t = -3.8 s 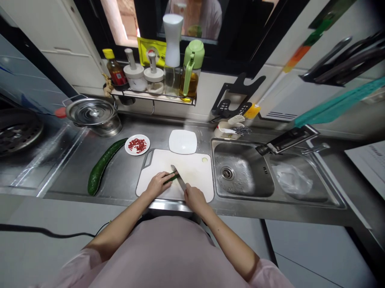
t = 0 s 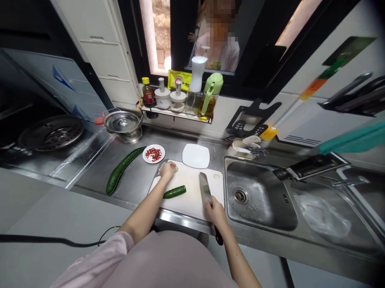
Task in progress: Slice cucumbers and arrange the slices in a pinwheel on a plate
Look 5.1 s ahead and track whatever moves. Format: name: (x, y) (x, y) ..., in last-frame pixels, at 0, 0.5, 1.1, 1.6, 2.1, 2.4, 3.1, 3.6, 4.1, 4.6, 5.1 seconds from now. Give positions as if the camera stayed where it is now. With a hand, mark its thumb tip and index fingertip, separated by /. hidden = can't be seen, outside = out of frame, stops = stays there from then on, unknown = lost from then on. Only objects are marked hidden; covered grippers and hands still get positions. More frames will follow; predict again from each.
kitchen knife with black handle: (206, 195) (207, 195) (206, 195) (202, 193) (192, 193) (191, 193) stops
left hand: (175, 168)/(175, 167) (169, 164)/(172, 162) (170, 164)/(172, 164) (177, 175)/(179, 174) (180, 192)/(183, 188) stops
right hand: (208, 201)/(207, 202) (209, 202)/(207, 203) (208, 202)/(206, 203) (204, 199)/(202, 199) (197, 201)/(196, 200) (195, 201)/(194, 200) (193, 202)/(192, 200) (193, 204)/(192, 203) (194, 207)/(192, 205) (193, 205)/(191, 202) (192, 204)/(190, 201)

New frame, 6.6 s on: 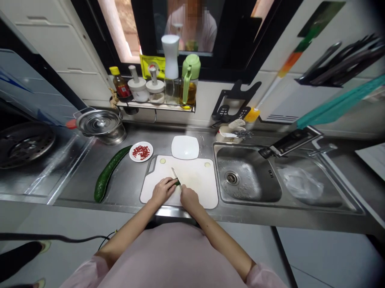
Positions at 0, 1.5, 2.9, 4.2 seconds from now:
kitchen knife with black handle: (179, 182) (195, 184) stops
thin cucumber slice: hidden (181, 175) (163, 159) (162, 161)
left hand: (175, 185)/(178, 180) (184, 177)/(181, 172) (162, 160)/(163, 157) (157, 163)/(157, 159)
right hand: (185, 192)/(182, 190) (196, 187)/(192, 176) (204, 190)/(202, 181) (204, 187)/(202, 181)

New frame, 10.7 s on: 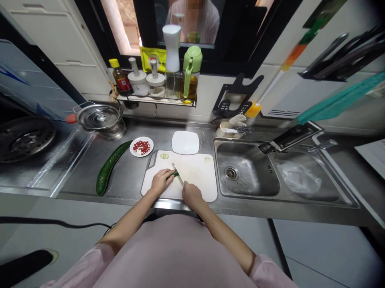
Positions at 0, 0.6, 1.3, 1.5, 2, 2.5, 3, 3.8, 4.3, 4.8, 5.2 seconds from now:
kitchen knife with black handle: (180, 178) (178, 177) (178, 176) (177, 175) (177, 175) (181, 176) (186, 180) (187, 184) (202, 174) (214, 162) (214, 162)
thin cucumber slice: hidden hidden hidden hidden hidden (179, 171) (183, 175) (181, 177) (170, 158) (167, 155) (166, 155)
left hand: (173, 176)/(175, 171) (173, 176)/(175, 171) (172, 176)/(175, 171) (172, 175)/(175, 171) (172, 176)/(175, 172) (170, 170)/(173, 161) (176, 177)/(183, 173) (180, 179)/(183, 179) (170, 156)/(169, 155) (166, 155)/(167, 154) (166, 156)/(167, 155)
right hand: (186, 188)/(184, 187) (185, 187)/(183, 186) (184, 186)/(182, 185) (183, 185)/(181, 183) (184, 185)/(181, 183) (188, 185)/(186, 183) (188, 188)/(189, 184) (194, 192)/(190, 187) (206, 182)/(204, 181) (212, 166)/(211, 167) (212, 165)/(214, 164)

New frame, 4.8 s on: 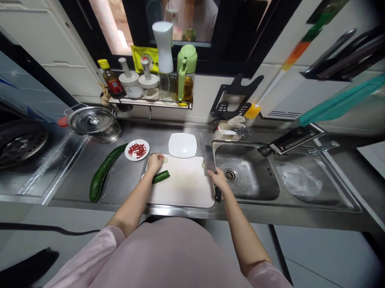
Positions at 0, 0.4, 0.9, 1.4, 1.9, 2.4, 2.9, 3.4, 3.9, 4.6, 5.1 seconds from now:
kitchen knife with black handle: (211, 166) (212, 165) (212, 165) (214, 164) (218, 165) (206, 170) (187, 181) (179, 184) stops
cut cucumber half: (161, 177) (161, 177) (161, 177) (161, 177) (162, 176) (161, 177) (166, 184) stops
left hand: (162, 159)/(163, 157) (162, 159)/(163, 158) (154, 157)/(155, 154) (156, 164)/(158, 160) (161, 166)/(165, 158) (164, 179)/(164, 171) (168, 186)/(170, 177) (170, 184)/(173, 180) stops
right hand: (209, 170)/(208, 171) (209, 169)/(211, 168) (209, 168)/(213, 171) (209, 167)/(214, 170) (213, 167)/(217, 172) (205, 176)/(205, 179) (190, 188)/(190, 189) (184, 193)/(184, 193) stops

